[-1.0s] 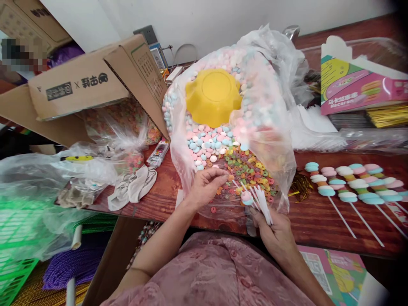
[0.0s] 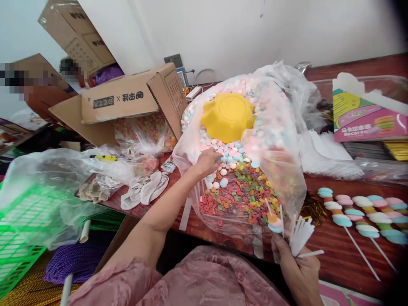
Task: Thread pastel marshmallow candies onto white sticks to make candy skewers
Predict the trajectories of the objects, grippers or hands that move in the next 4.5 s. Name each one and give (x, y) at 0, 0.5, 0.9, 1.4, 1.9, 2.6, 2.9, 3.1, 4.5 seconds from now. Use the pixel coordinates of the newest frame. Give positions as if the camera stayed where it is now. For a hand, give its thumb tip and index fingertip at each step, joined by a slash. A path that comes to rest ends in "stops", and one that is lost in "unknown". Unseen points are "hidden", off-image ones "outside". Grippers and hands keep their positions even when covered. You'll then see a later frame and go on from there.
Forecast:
bundle of white sticks: (300, 237) (291, 243) (295, 243) (294, 243) (287, 240) (271, 226) (276, 231) (278, 234) (272, 230)
candy skewer on white stick: (275, 224) (268, 227) (269, 226) (269, 227) (266, 225) (258, 219) (260, 223) (261, 225) (256, 223)
left hand: (221, 161)/(224, 160) (213, 158)/(216, 162) (211, 163)/(214, 166) (213, 162)/(219, 160) unknown
right hand: (273, 237)/(270, 238) (271, 241)/(264, 237) (271, 239)/(265, 241) (269, 239)/(264, 231) (268, 239)/(263, 240) (261, 232)/(253, 224) (264, 237)/(258, 231) (265, 237)/(259, 233) (260, 236)/(252, 231)

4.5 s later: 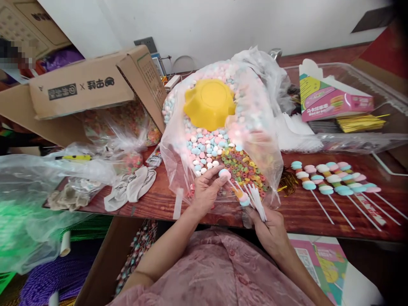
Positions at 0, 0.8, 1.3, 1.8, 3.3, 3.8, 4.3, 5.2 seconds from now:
bundle of white sticks: (257, 202) (258, 205) (268, 205) hidden (252, 205) (255, 202) (255, 203) (284, 196)
candy skewer on white stick: (244, 199) (244, 202) (253, 200) hidden (244, 200) (245, 198) (244, 200) (263, 193)
white and blue marshmallow: (224, 174) (236, 186) (244, 187) hidden (236, 191) (239, 189) (237, 192) (259, 185)
green candy ring: hidden hidden hidden hidden (230, 181) (235, 184) (243, 182) (256, 180)
left hand: (228, 177)/(225, 167) (235, 189)/(242, 184) (247, 196)/(251, 190) (228, 164)/(230, 162) (230, 183)/(230, 177) (229, 182)/(228, 177) (231, 184)/(225, 175) (241, 168)/(241, 163)
right hand: (247, 209)/(241, 206) (249, 213)/(243, 215) (258, 212)/(251, 207) unknown

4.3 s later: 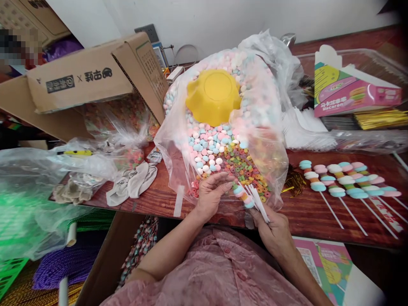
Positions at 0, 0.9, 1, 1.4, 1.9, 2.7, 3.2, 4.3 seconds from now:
bundle of white sticks: (259, 204) (291, 197) (291, 194) (301, 196) (298, 196) (296, 200) (296, 201) (292, 200)
candy skewer on white stick: (247, 200) (267, 193) (269, 191) (276, 192) (273, 193) (271, 194) stops
white and blue marshmallow: (240, 191) (263, 185) (265, 182) (272, 183) (270, 183) (267, 186) stops
green candy ring: (246, 181) (261, 179) (263, 177) (270, 177) (268, 178) (265, 180) stops
left hand: (233, 184)/(228, 174) (245, 167)/(246, 161) (243, 153)/(244, 152) (235, 132)/(236, 134) (222, 143)/(222, 147) (206, 160)/(207, 161) (199, 151)/(200, 153) (200, 158)/(204, 159)
right hand: (252, 211)/(245, 209) (265, 203)/(264, 209) (267, 201)/(269, 210) (272, 200)/(272, 203) (270, 201)/(273, 210) (269, 204)/(270, 211) (269, 204)/(269, 207) (267, 204)/(268, 212)

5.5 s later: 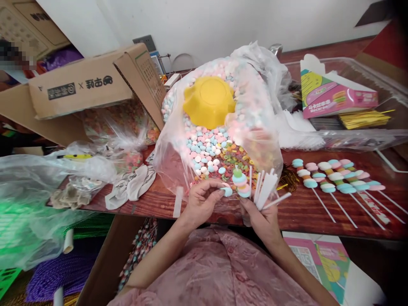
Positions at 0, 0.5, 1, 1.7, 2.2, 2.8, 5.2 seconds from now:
bundle of white sticks: (265, 190) (254, 206) (255, 208) (254, 207) (254, 207) (252, 210) hidden
candy skewer on white stick: (243, 189) (240, 202) (240, 204) (241, 202) (240, 202) (237, 202) hidden
white and blue marshmallow: (240, 179) (236, 195) (235, 197) (235, 194) (234, 195) (233, 195) hidden
blue pastel marshmallow: (226, 190) (225, 181) (223, 179) (227, 182) (224, 182) (230, 185) hidden
green candy ring: (238, 173) (231, 190) (230, 192) (232, 187) (229, 190) hidden hidden
left hand: (226, 190)/(228, 188) (223, 184)/(226, 175) (221, 182)/(223, 174) (229, 191)/(231, 179) (227, 185)/(228, 177) (229, 190)/(235, 183) (201, 150)/(204, 152)
right hand: (242, 197)/(241, 206) (247, 215)/(249, 228) (245, 216)/(250, 231) (245, 214)/(248, 229) (246, 215)/(246, 229) (242, 215)/(244, 230) unknown

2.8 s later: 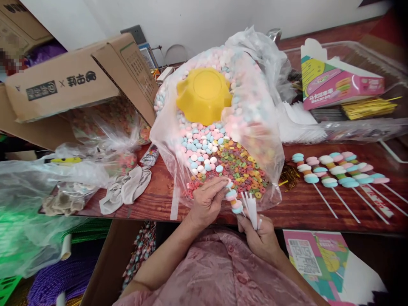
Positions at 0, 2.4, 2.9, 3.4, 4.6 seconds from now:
bundle of white sticks: (251, 210) hidden (255, 192) hidden (337, 211)
candy skewer on white stick: (235, 204) hidden (385, 170) stops
white skewer stick: hidden hidden (234, 181) hidden (302, 192)
white and blue marshmallow: (231, 195) hidden hidden (385, 167) (385, 167)
blue pastel marshmallow: (228, 184) hidden (375, 156) stops
white and blue marshmallow: hidden hidden (213, 160) (218, 170) (302, 194)
left hand: (226, 191)/(233, 183) (196, 148)/(201, 150) (213, 159)/(214, 155) (221, 175)/(221, 169) (256, 191)/(255, 190)

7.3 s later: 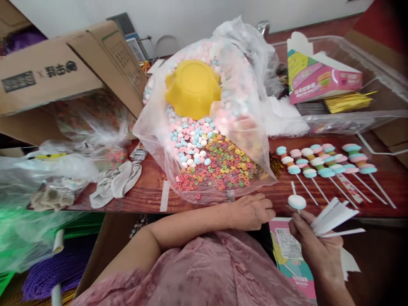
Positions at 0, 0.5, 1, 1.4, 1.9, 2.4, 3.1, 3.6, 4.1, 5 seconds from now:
bundle of white sticks: (331, 219) (275, 215) (247, 198) (244, 199) (242, 207) (252, 197) (255, 205) (237, 195) (238, 199) (241, 196)
white skewer stick: (296, 199) (250, 197) (230, 190) (228, 190) (226, 192) (237, 184) (239, 191) (225, 185) (224, 188) (219, 186)
white and blue marshmallow: (296, 202) (254, 201) (231, 192) (228, 191) (228, 193) (239, 186) (241, 193) (228, 187) (227, 190) (220, 188)
light blue marshmallow: hidden hidden (202, 161) (202, 161) (202, 161) (202, 161) (207, 165) (209, 166) (204, 167) (203, 166)
yellow candy ring: hidden (237, 178) (212, 174) (210, 175) (213, 186) (234, 182) (235, 187) (222, 181) (221, 185) (216, 181)
left hand: (262, 216)/(265, 218) (239, 182)/(237, 176) (213, 177)/(213, 173) (209, 177)/(213, 175) (216, 189)/(218, 189) (192, 164)/(198, 164) (207, 168)/(210, 166) (212, 171)/(211, 160) (211, 173)/(207, 163) (211, 176)/(206, 167)
right hand: (288, 214)/(288, 216) (261, 217)/(252, 209) (238, 205)/(231, 202) (234, 205)/(226, 198) (240, 208)/(229, 199) (246, 203)/(239, 193) (249, 208)/(240, 197) (241, 201)/(227, 192) (238, 205)/(225, 196) (223, 201)/(215, 197)

